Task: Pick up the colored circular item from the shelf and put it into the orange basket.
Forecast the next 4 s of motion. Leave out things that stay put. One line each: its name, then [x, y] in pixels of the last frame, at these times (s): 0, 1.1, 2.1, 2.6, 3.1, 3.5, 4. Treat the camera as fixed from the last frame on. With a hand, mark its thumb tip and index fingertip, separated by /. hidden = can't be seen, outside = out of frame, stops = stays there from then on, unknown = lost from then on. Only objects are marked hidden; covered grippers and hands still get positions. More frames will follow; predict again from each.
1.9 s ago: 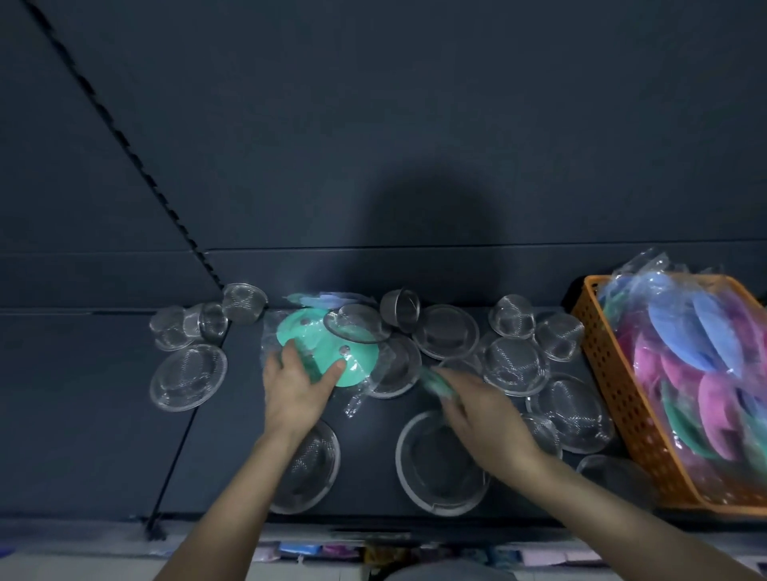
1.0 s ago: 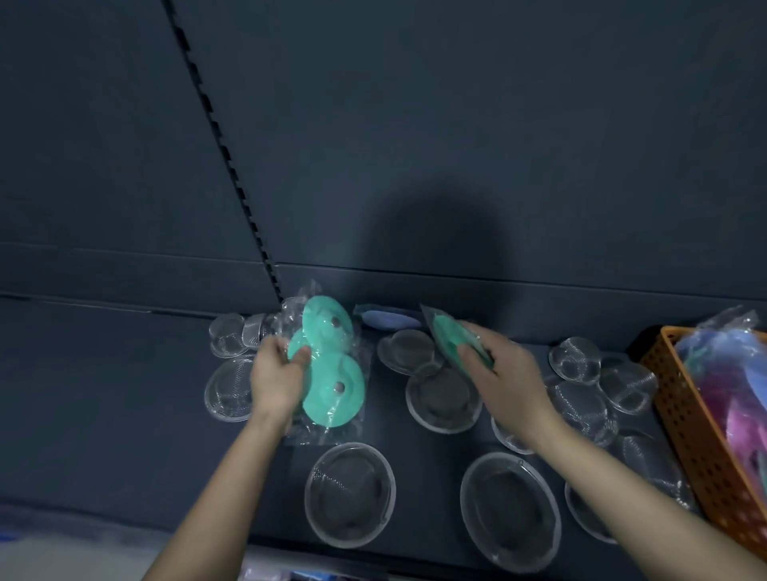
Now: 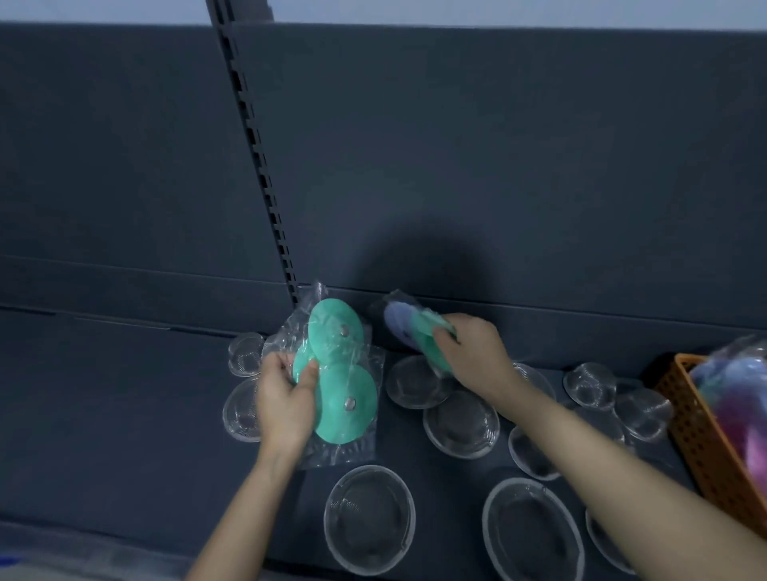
bunch of green wrapped discs: [339, 371] outside outside outside outside outside outside
green wrapped discs: [433, 337] outside outside outside outside outside outside
single blue wrapped disc: [401, 321] outside outside outside outside outside outside
orange plastic basket: [723, 437] [723, 437] [723, 437] [723, 437] outside outside outside
pair of blue wrapped discs: [737, 379] [737, 379] [737, 379] [737, 379] [737, 379] [743, 399] [763, 387]
left hand: [309, 359]/[299, 371] outside outside outside/[750, 391] outside outside outside
right hand: [442, 328]/[448, 347] outside outside outside outside outside outside

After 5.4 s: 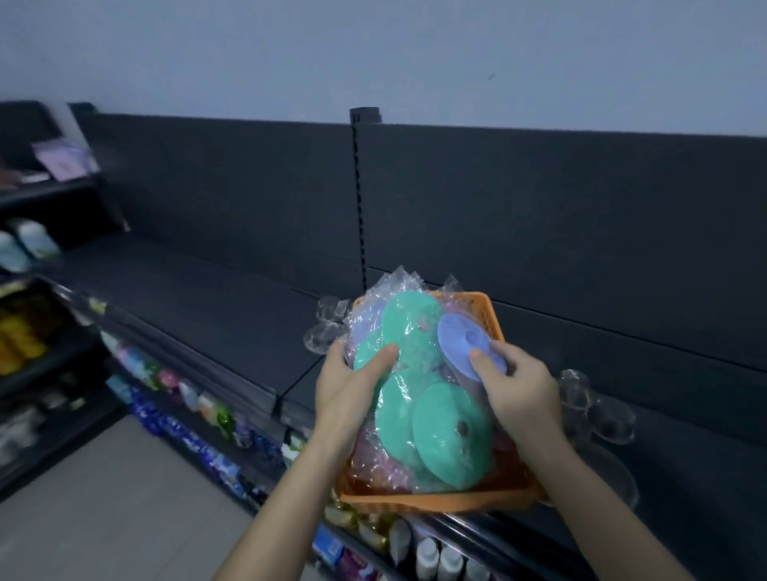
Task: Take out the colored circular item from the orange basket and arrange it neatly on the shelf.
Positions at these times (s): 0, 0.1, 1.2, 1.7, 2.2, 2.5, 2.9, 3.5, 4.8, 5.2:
bunch of green wrapped discs: [404, 365] [382, 358] [97, 315] [96, 281] [110, 261] [114, 249] [126, 242] [147, 244] [143, 233] [140, 230]
green wrapped discs: [452, 434] [431, 420] [123, 348] [119, 303] [120, 281] [111, 269] [114, 261] [127, 262] [112, 241] [117, 227]
single blue wrapped disc: [469, 346] [445, 335] [165, 293] [149, 266] [162, 257] [168, 254] [178, 253] [189, 256] [191, 275] [191, 275]
orange plastic basket: [434, 405] [412, 394] [130, 339] [124, 302] [134, 283] [132, 273] [140, 266] [157, 268] [163, 272] [163, 272]
pair of blue wrapped discs: [368, 322] [344, 318] [53, 290] [62, 259] [90, 242] [103, 228] [122, 223] [147, 225] [152, 230] [152, 230]
left hand: [399, 348]/[373, 336] [375, 341]/[351, 332] [80, 301]/[74, 304] [81, 267]/[73, 275] [99, 248]/[97, 256] [105, 238]/[112, 243] [118, 232]/[127, 234] [142, 237]/[147, 236] [141, 231]/[141, 230] [141, 223]/[137, 226]
right hand: [478, 353]/[491, 361] [452, 341]/[465, 347] [155, 291]/[177, 296] [144, 263]/[152, 268] [150, 251]/[166, 253] [150, 245]/[162, 253] [152, 241]/[174, 246] [164, 243]/[183, 247] [109, 251]/[129, 238] [129, 229]/[118, 234]

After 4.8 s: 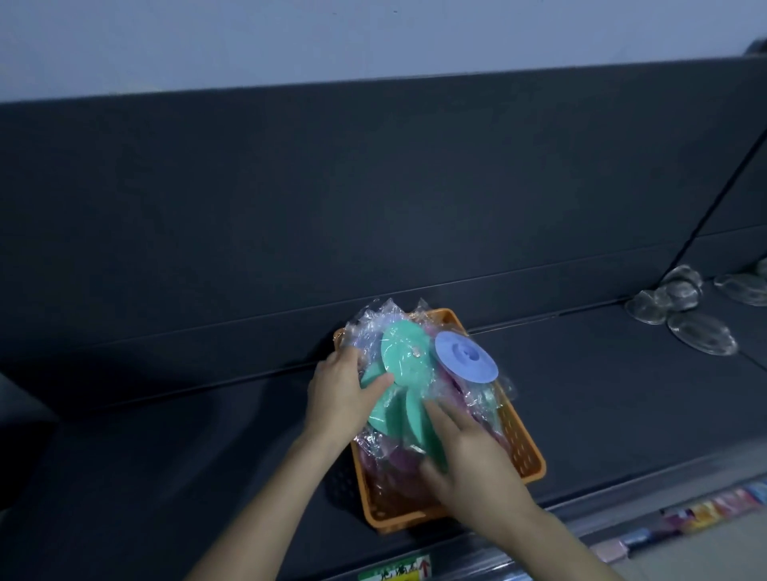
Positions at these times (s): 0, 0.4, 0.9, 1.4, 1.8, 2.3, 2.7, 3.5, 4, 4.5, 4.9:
bunch of green wrapped discs: [399, 371] [386, 369] [350, 354] [240, 402] [183, 471] [168, 480] [154, 492] [169, 506] [149, 493] [107, 458] [95, 454]
green wrapped discs: [422, 425] [451, 386] [419, 370] [305, 388] [233, 436] [280, 457] [283, 457] [283, 457] [283, 457] [287, 447] [256, 436]
left hand: [390, 371]/[366, 369] [368, 356]/[359, 367] [336, 342]/[334, 347] [215, 385]/[212, 384] [162, 450]/[159, 452] [133, 454]/[130, 455] [123, 499]/[110, 494] [127, 465]/[117, 477] [102, 502]/[102, 479] [49, 467]/[55, 445] [63, 435]/[59, 415]
right hand: [425, 450]/[417, 396] [472, 372]/[491, 395] [438, 351]/[429, 361] [327, 367]/[309, 371] [263, 444]/[249, 439] [283, 485]/[274, 437] [160, 503]/[186, 437] [206, 514]/[140, 506] [156, 511]/[153, 462] [204, 464]/[214, 424] [205, 467]/[205, 440]

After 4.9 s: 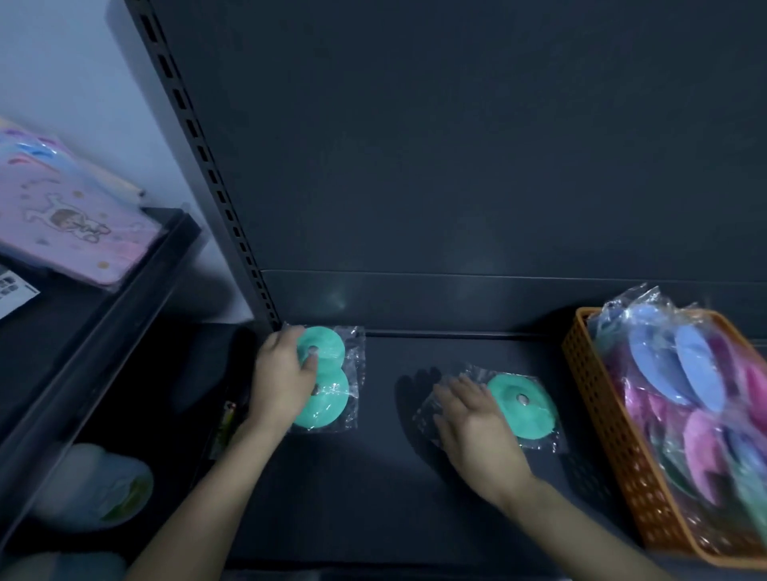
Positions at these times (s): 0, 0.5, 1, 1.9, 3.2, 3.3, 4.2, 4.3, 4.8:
green wrapped discs: [506, 407] [493, 424] [483, 428] [458, 436] [311, 463] [312, 462] [308, 458] [304, 456] [313, 438]
left hand: [308, 354]/[302, 333] [436, 418]/[434, 414] [427, 430]/[422, 425] [421, 424]/[421, 420] [270, 412]/[251, 393] [264, 413]/[256, 403] [270, 437]/[248, 418] [265, 434]/[246, 418] [346, 465]/[340, 411]
right hand: [444, 423]/[439, 395] [510, 424]/[512, 394] [530, 448]/[500, 395] [509, 446]/[502, 454] [379, 398]/[373, 392] [374, 392]/[364, 391] [366, 383]/[362, 379] stops

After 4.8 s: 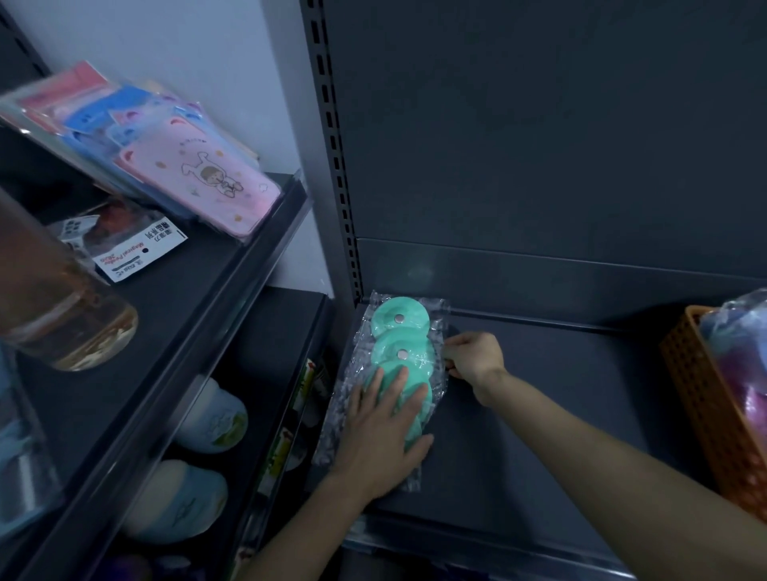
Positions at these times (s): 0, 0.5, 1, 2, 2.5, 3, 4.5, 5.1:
green wrapped discs: [398, 401] [407, 386] [407, 397] [396, 399] stops
pair of blue wrapped discs: outside outside outside outside outside [739, 361] [678, 321] [550, 342]
left hand: [428, 431]/[424, 380] [437, 411]/[400, 354] [438, 439]/[404, 367] [460, 429]/[432, 361] [662, 428]/[646, 367] outside outside [596, 364]/[596, 343]
right hand: [445, 354]/[442, 355] [444, 342]/[443, 352] [436, 382]/[446, 369] [498, 396]/[490, 406] outside outside outside outside

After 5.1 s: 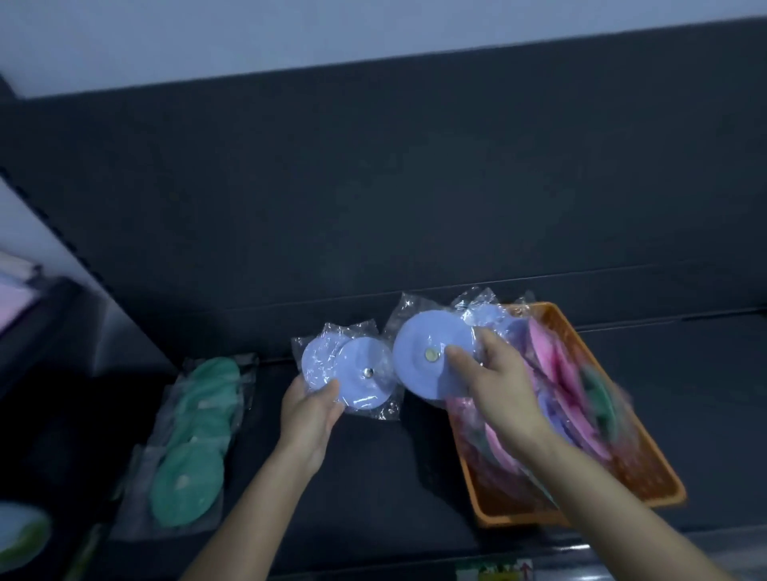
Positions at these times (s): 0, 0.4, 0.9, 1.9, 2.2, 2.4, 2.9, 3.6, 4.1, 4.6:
single blue wrapped disc: [434, 355] [350, 434] [344, 440] [335, 436] [326, 432] [320, 436] [309, 429] [295, 442] [302, 433] [294, 427]
pair of blue wrapped discs: [350, 369] [321, 397] [326, 399] [320, 386] [315, 384] [314, 385] [300, 380] [291, 378] [293, 373] [302, 375]
left hand: [338, 382]/[337, 364] [305, 394]/[318, 402] [307, 436]/[307, 421] [283, 398]/[282, 376] [277, 394]/[277, 378] [274, 392]/[272, 374] [265, 379]/[263, 382] [308, 424]/[309, 387] [326, 434]/[320, 384] [415, 391]/[418, 359]
right hand: [448, 348]/[450, 355] [370, 421]/[363, 426] [373, 415]/[367, 423] [363, 396]/[356, 400] [360, 395]/[353, 399] [357, 402]/[352, 408] [351, 394]/[352, 404] [345, 401]/[348, 400] [351, 401]/[350, 403] [448, 361]/[443, 352]

